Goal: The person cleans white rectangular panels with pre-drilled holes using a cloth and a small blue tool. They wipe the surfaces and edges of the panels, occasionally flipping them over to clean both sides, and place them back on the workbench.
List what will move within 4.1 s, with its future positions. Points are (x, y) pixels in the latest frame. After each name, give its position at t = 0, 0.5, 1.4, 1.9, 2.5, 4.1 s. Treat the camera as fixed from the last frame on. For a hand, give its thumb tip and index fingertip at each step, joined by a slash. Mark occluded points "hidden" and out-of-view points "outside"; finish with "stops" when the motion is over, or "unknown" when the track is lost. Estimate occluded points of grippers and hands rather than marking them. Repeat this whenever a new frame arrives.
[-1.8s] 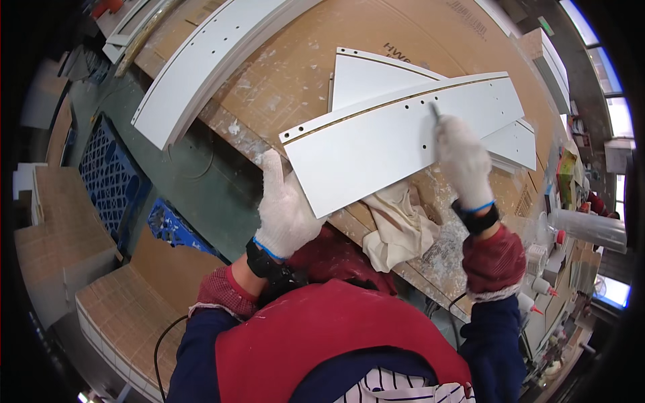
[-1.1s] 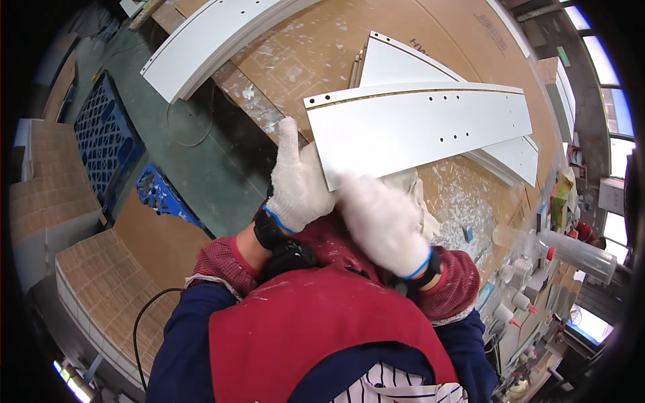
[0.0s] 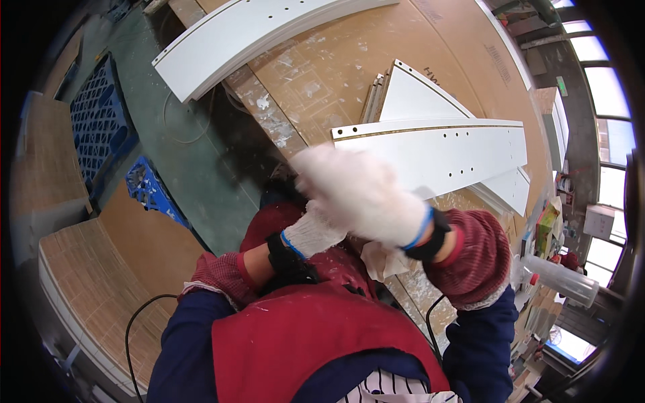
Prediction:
white panel with drilled holes: (438, 158) (437, 157) (461, 146) (441, 148) (434, 156) (414, 150)
thin metal scraper blade: (408, 132) (281, 174) (386, 106) (375, 140) (483, 107) (391, 145)
left hand: (360, 208)/(369, 185) (365, 212)/(379, 187) (382, 208)/(386, 185) (376, 210)/(384, 191) (359, 206)/(369, 195) (263, 152)/(326, 153)
right hand: (322, 184)/(315, 170) (321, 188)/(315, 180) (389, 136)/(386, 123) (384, 173)/(380, 152) (490, 114)/(492, 115) (418, 177)/(417, 168)

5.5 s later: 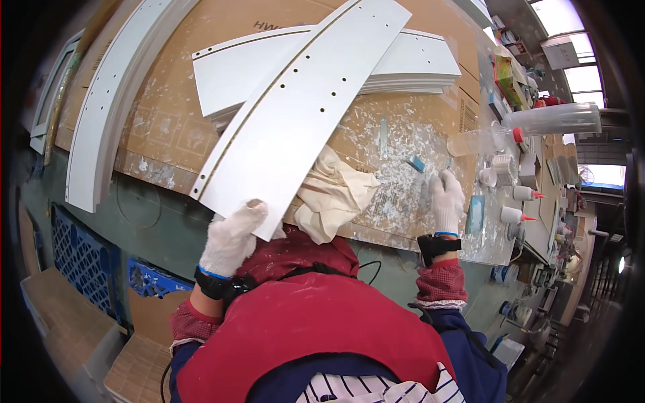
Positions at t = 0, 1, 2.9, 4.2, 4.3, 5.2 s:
white panel with drilled holes: (297, 106) (349, 64) (276, 110) (273, 115) (273, 114) (284, 102)
small blue block tool: (415, 163) (188, 191) (387, 6) hidden hidden (303, 33)
left hand: (256, 225)/(264, 207) (284, 220)/(296, 188) (179, 261)/(192, 255) (174, 263)/(179, 258) (176, 260)/(182, 256) (168, 170)/(158, 161)
right hand: (436, 180)/(442, 173) (209, 179)/(194, 177) (392, 1)/(392, 8) (414, 28)/(417, 29) (418, 26)/(421, 26) (318, 29)/(316, 21)

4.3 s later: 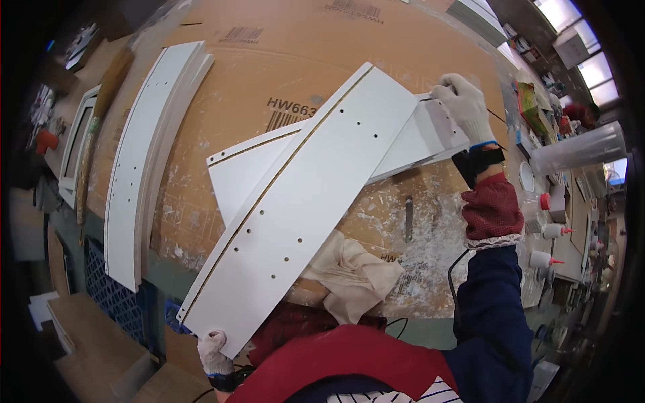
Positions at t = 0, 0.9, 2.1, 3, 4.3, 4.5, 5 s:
white panel with drilled holes: (298, 194) (307, 195) (304, 199) (311, 186) (275, 195) (274, 197) (287, 194)
small blue block tool: hidden (315, 130) (315, 130) (349, 112) (392, 190) (384, 192) (422, 109)
left hand: (216, 330)/(221, 323) (203, 271)/(193, 255) (211, 326)/(206, 322) (240, 301)/(226, 293) (204, 316)/(215, 327) (206, 318)/(215, 332) (204, 333)/(208, 323)
right hand: (437, 89)/(440, 86) (331, 123)/(328, 109) (329, 123)/(327, 109) (366, 108)/(353, 99) (409, 184)/(395, 174) (402, 187)/(389, 178) (433, 115)/(424, 106)

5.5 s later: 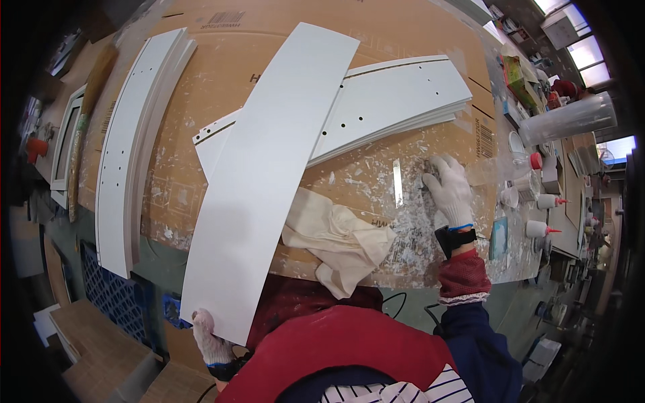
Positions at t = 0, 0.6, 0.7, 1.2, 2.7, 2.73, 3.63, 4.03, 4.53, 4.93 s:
white panel with drilled holes: (264, 161) (266, 169) (269, 171) (277, 185) (263, 186) (263, 186) (249, 187) (248, 183) (248, 187) (260, 179)
thin metal scraper blade: (397, 182) (394, 175) (395, 174) (397, 170) (393, 207) (395, 209) (392, 209) (386, 221) (380, 236) (376, 259)
small blue block tool: (427, 166) hidden hidden hidden (428, 180) stops
left hand: (195, 315)/(201, 302) (209, 308)/(211, 293) (212, 306)/(215, 292) (210, 304)/(219, 287) (201, 313)/(200, 301) (201, 313)/(199, 301) (209, 313)/(214, 303) (211, 313)/(212, 299) (212, 315)/(215, 297) (217, 314)/(220, 294)
right hand: (427, 175)/(431, 164) (394, 178)/(403, 179) (395, 177)/(404, 178) (403, 172)/(409, 171) (408, 229)/(405, 218) (410, 234)/(407, 223) (387, 282)/(411, 243) (370, 250)/(385, 198) (379, 279)/(391, 234) (377, 285)/(382, 267)

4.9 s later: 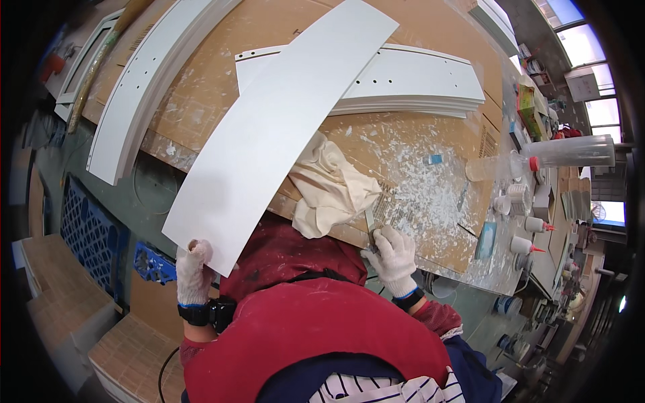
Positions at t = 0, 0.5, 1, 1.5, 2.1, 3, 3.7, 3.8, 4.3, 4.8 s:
white panel with drilled holes: (277, 121) (276, 124) (266, 134) (258, 146) (259, 133) (242, 164) (242, 156) (238, 157) (246, 151) (257, 150)
thin metal scraper blade: (371, 226) (384, 212) (398, 200) (365, 30) (323, 56) (241, 128) (294, 115) (278, 141) (259, 190) (249, 260)
left hand: (199, 244)/(205, 228) (204, 245)/(207, 233) (208, 241)/(220, 229) (221, 253)/(232, 255) (219, 252)/(226, 242) (213, 262)/(221, 234) (194, 224)/(224, 219) (187, 220)/(222, 216) (196, 217)/(232, 212) (234, 229)/(226, 204)
right hand: (367, 254)/(377, 233) (397, 231)/(398, 220) (406, 215)/(404, 206) (369, 43)/(369, 39) (203, 264)/(188, 258) (253, 149)/(244, 138) (303, 137)/(294, 119) (290, 163)/(275, 146) (278, 212)/(256, 199) (270, 266)/(251, 261)

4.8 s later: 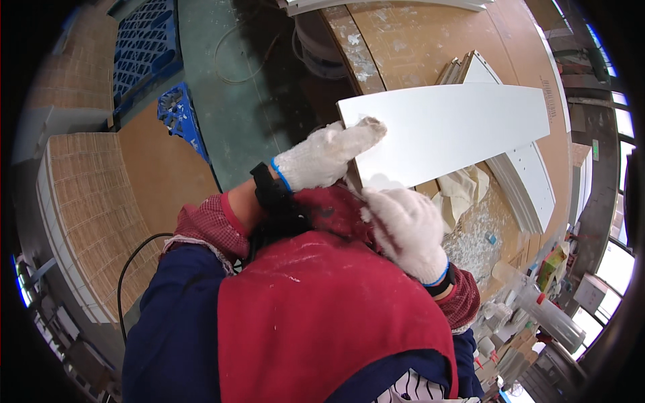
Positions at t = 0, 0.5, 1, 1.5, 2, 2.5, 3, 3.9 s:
white panel with drilled holes: (453, 126) (456, 126) (458, 129) (453, 135) (465, 132) (445, 109) (417, 127) (413, 133)
thin metal scraper blade: (355, 189) (395, 176) (393, 177) (485, 118) (332, 137) (439, 104) (544, 145) (548, 134)
left hand: (358, 152)/(381, 130) (357, 154)/(385, 136) (360, 158)/(390, 143) (394, 172)/(401, 161) (375, 185)/(389, 168) (298, 143)/(307, 123) (237, 148)/(239, 139) (235, 132)/(231, 123)
right hand: (379, 212)/(372, 194) (407, 202)/(404, 179) (409, 204)/(404, 178) (487, 137)/(489, 127) (369, 163)/(353, 139) (452, 126)/(449, 116) (544, 153)/(545, 154) (549, 144)/(546, 144)

